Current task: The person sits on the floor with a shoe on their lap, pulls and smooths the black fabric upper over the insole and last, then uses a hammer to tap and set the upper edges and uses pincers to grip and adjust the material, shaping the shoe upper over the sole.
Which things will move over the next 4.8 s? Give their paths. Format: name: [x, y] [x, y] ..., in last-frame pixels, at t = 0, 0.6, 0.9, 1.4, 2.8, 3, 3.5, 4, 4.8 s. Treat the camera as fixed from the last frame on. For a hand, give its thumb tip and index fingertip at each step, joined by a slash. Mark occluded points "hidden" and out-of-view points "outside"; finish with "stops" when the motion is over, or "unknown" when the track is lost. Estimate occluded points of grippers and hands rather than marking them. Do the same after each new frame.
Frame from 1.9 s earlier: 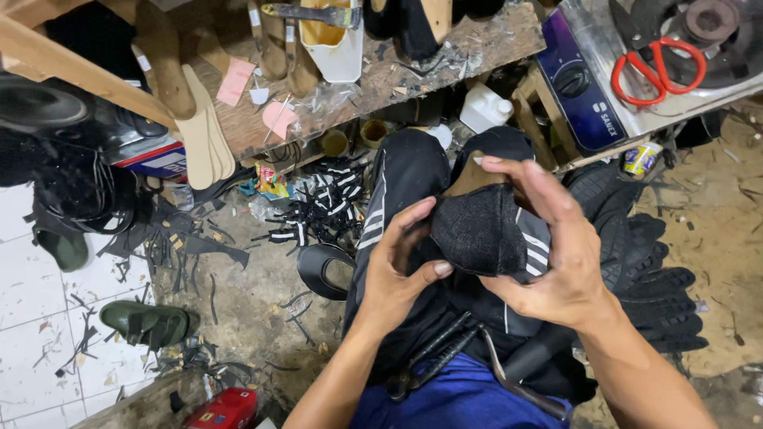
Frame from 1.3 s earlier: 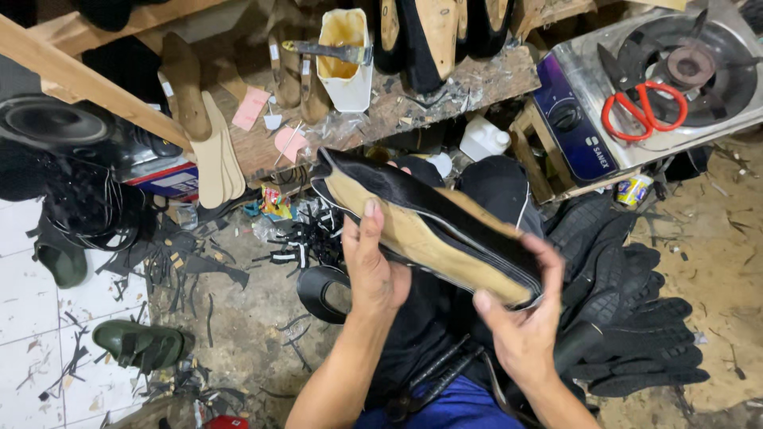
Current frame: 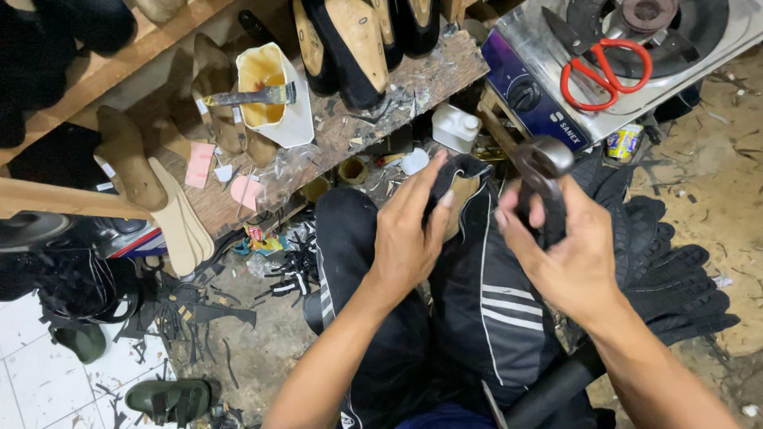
black shoe on wooden last: [453, 197] [450, 203] [450, 210] [440, 212] [453, 205] [452, 207] [446, 217] [444, 223] [438, 234]
metal pincers with dark handles: [544, 197] [525, 170] [505, 239] [494, 230] [501, 212] [497, 214] [498, 217] stops
left hand: [449, 195]/[442, 153] [459, 213]/[447, 162] [465, 226]/[459, 173] [466, 221]/[457, 172] [460, 195]/[461, 157] [459, 193]/[462, 163] [460, 190]/[467, 165] [458, 187]/[467, 164] [458, 192]/[469, 173]
right hand: [501, 216]/[517, 201] [497, 199]/[519, 193] [510, 264]/[486, 259] [479, 238]/[487, 243] [541, 231]/[531, 212] [520, 227]/[518, 207] [511, 230]/[514, 214] [508, 233]/[518, 221] [488, 233]/[490, 220]

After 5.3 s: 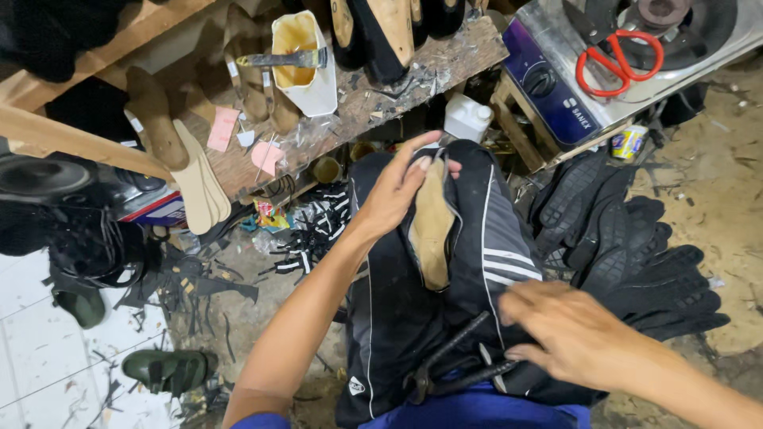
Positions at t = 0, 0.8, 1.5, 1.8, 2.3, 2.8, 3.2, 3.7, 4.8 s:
black shoe on wooden last: [432, 220] [442, 218] [445, 229] [447, 234] [447, 237] [452, 235] [445, 237] [444, 250] [424, 232]
metal pincers with dark handles: [455, 363] [455, 363] [455, 363] [455, 363] [455, 363] [455, 363] [455, 363] [455, 363] [464, 325]
cobbler's hammer with black handle: [525, 375] [666, 274] [510, 193] [469, 217] [475, 233] [519, 220] [512, 304] [497, 396] [497, 396]
left hand: [430, 161]/[443, 132] [455, 183]/[459, 161] [441, 184]/[463, 158] [395, 142]/[466, 145] [400, 150]/[466, 152] [408, 150]/[466, 155] [435, 182]/[449, 168] [378, 218]/[412, 168] [405, 198]/[395, 177]
right hand: [520, 364]/[516, 326] [682, 312]/[638, 231] [489, 214]/[495, 187] [480, 238]/[498, 227] [485, 255]/[496, 242] [525, 233]/[522, 210] [528, 313]/[522, 294] [500, 296]/[472, 249] [471, 335]/[463, 319]

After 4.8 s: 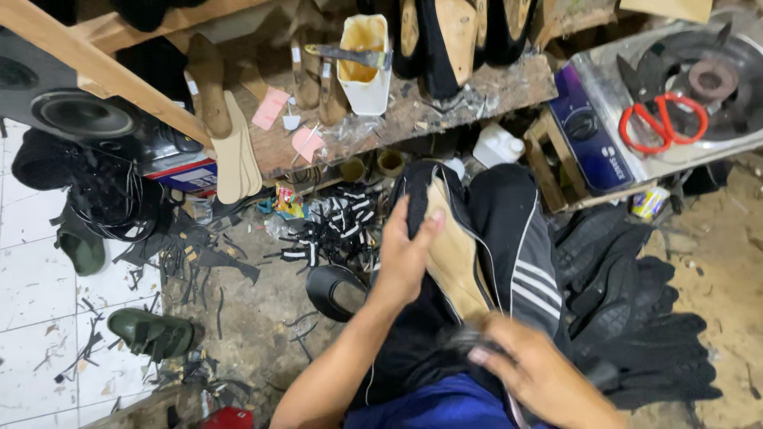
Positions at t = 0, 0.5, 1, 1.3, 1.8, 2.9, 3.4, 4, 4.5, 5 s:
black shoe on wooden last: [451, 248] [461, 282] [449, 289] [454, 246] [472, 209] [462, 187] [457, 201] [451, 209] [453, 215] [448, 216]
metal pincers with dark handles: [475, 346] [513, 240] [483, 240] [540, 255] [546, 259] [500, 187] [490, 206] [481, 231] [472, 247] [460, 264]
left hand: [439, 212]/[432, 190] [464, 269]/[442, 215] [444, 252]/[433, 224] [462, 239]/[447, 192] [477, 216]/[482, 167] [444, 163]/[463, 128] [437, 192]/[454, 125] [439, 203]/[450, 136] [441, 212]/[451, 145] [433, 219]/[440, 159]
right hand: [478, 357]/[472, 340] [472, 266]/[500, 252] [461, 258]/[483, 255] [514, 261]/[538, 259] [520, 267]/[494, 260] [512, 219]/[524, 191] [509, 246]/[516, 218] [481, 251]/[497, 236] [461, 260]/[483, 249] [441, 271]/[466, 260]

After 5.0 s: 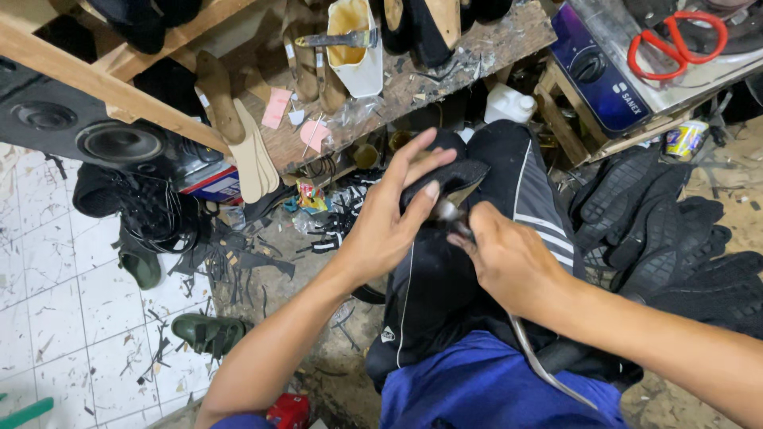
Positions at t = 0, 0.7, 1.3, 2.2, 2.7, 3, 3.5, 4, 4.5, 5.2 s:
black shoe on wooden last: [447, 182] [435, 187] [424, 193] [477, 214] [486, 237] [488, 239] [489, 248] [494, 245] [489, 246] [496, 231]
metal pincers with dark handles: [463, 226] [453, 232] [424, 248] [458, 334] stops
cobbler's hammer with black handle: [558, 357] [558, 357] [558, 357] [595, 360] [525, 196] [658, 255] [527, 202] [604, 246] [524, 198] [566, 341]
left hand: [434, 188]/[431, 127] [413, 205]/[409, 158] [408, 219]/[403, 187] [467, 130]/[499, 151] [462, 135]/[509, 168] [456, 145]/[507, 175] [466, 144]/[508, 173] [470, 146]/[511, 175] [468, 139]/[509, 163] [430, 179]/[469, 150]
right hand: [452, 239]/[475, 225] [440, 253]/[446, 249] [413, 266]/[425, 257] [647, 369]/[611, 335] [531, 239]/[537, 234] [604, 258]/[572, 227] [533, 246]/[534, 234] [570, 264]/[572, 261] [526, 242]/[535, 220] [588, 270]/[556, 222]

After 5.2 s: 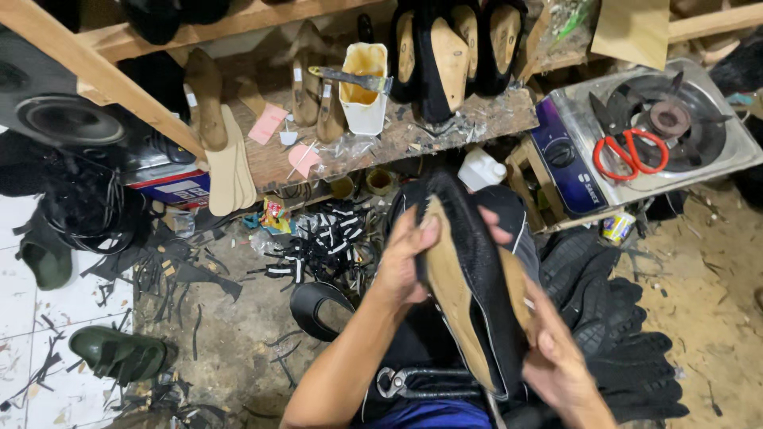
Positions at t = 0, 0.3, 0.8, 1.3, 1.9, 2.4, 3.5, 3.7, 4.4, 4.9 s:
black shoe on wooden last: [475, 286] [495, 221] [445, 228] [488, 276] [462, 288] [456, 282] [466, 291] [466, 291] [461, 220] [461, 181]
metal pincers with dark handles: [427, 384] [427, 384] [427, 384] [427, 384] [427, 384] [427, 384] [427, 384] [427, 384] [415, 383] [465, 304]
left hand: [433, 230]/[466, 209] [447, 244]/[455, 206] [431, 258]/[420, 226] [442, 309]/[428, 280] [473, 284]/[476, 224] [465, 275]/[465, 214] [472, 269]/[480, 232] [472, 267]/[477, 231] [471, 240]/[460, 178] [474, 208]/[469, 147]
right hand: [548, 334]/[520, 284] [466, 321]/[513, 259] [433, 349]/[473, 309] [488, 303]/[504, 225] [469, 273]/[478, 229] [471, 266]/[476, 217] [502, 269]/[501, 255] [484, 262]/[493, 248] [422, 396]/[422, 359] [465, 314]/[453, 301]

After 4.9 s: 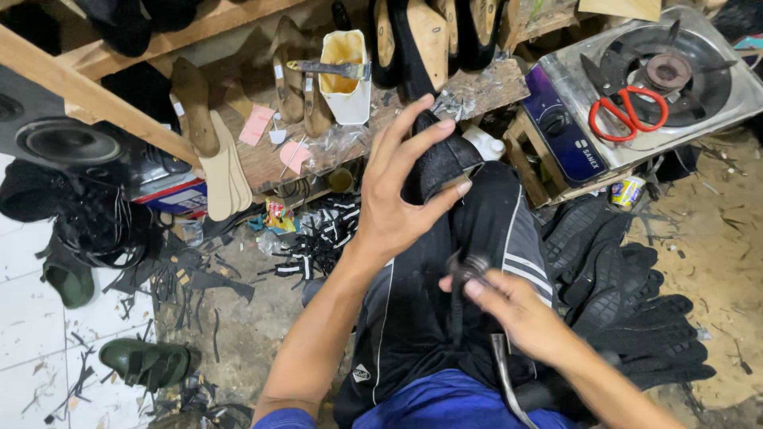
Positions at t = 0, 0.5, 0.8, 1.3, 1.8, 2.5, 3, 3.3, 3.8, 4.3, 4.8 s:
black shoe on wooden last: [444, 161] [482, 183] [453, 154] [451, 152] [417, 158] [448, 278] [456, 271] [451, 222] [450, 266] [441, 255] [456, 209]
metal pincers with dark handles: [465, 286] [542, 245] [504, 210] [494, 205] [449, 247] [458, 358] [458, 358] [458, 358] [458, 358] [458, 358] [435, 363]
left hand: [462, 187]/[447, 125] [487, 211]/[493, 154] [461, 186]/[467, 125] [455, 180]/[458, 120] [435, 153]/[415, 91] [444, 241]/[441, 208] [456, 254]/[453, 211] [465, 238]/[447, 177] [458, 301]/[424, 227] [423, 304]/[452, 258] [415, 245]/[397, 216]
right hand: [468, 296]/[455, 285] [521, 282]/[502, 265] [483, 230]/[498, 221] [481, 240]/[474, 219] [444, 279]/[444, 270] [480, 273]/[478, 243] [466, 269]/[477, 225] [469, 237]/[481, 202] [478, 291]/[488, 273] [472, 286]/[476, 254] [438, 381]/[444, 350]

